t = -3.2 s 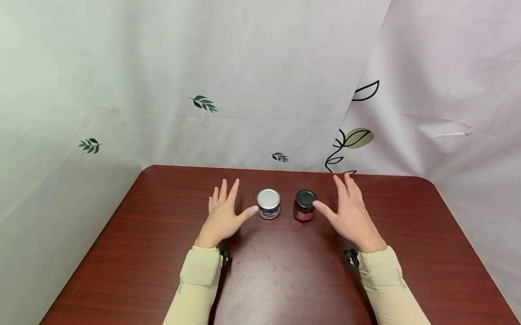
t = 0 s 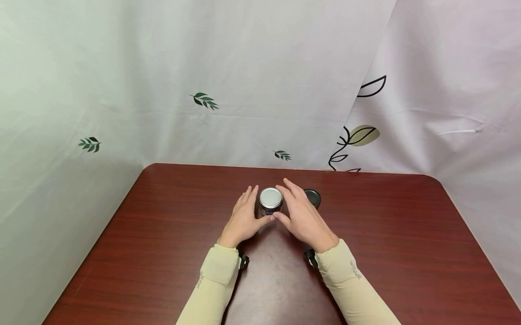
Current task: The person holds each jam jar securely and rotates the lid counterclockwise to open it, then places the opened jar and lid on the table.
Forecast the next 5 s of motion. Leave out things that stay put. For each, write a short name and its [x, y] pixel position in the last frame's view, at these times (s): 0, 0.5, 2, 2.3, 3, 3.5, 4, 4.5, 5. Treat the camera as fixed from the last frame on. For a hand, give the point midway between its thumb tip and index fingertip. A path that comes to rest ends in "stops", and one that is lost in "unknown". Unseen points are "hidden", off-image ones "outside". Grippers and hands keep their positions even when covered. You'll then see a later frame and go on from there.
glass jam jar with blue label: [271, 207] [271, 207] [271, 207] [266, 206] [263, 206] [261, 204] [258, 201] [256, 199] [255, 198]
silver jar lid: [271, 198] [271, 198] [271, 198] [269, 197] [268, 199] [266, 197] [266, 194] [262, 192] [261, 192]
right hand: [272, 202] [265, 201] [264, 200] [264, 200] [262, 202] [261, 200] [261, 197] [259, 195] [257, 195]

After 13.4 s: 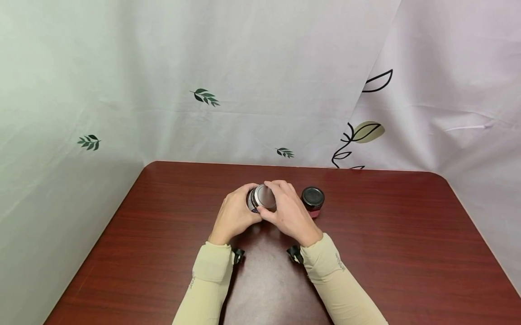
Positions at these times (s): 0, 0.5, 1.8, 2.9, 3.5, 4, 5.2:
glass jam jar with blue label: [258, 199] [258, 199] [257, 199] [255, 198] [252, 197] [250, 197] [248, 198]
left hand: [258, 201] [258, 201] [255, 201] [252, 200] [249, 197] [247, 198] [244, 198]

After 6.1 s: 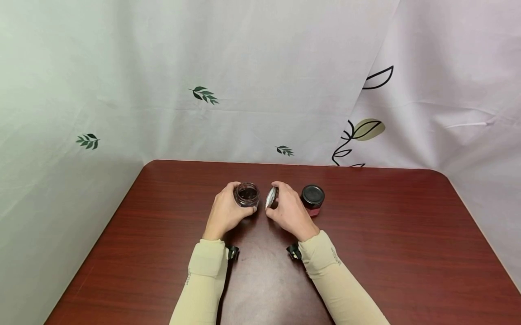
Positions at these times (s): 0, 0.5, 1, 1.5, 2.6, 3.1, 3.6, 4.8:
right hand: [267, 197] [266, 199] [266, 201] [266, 202] [269, 204] [269, 205] stops

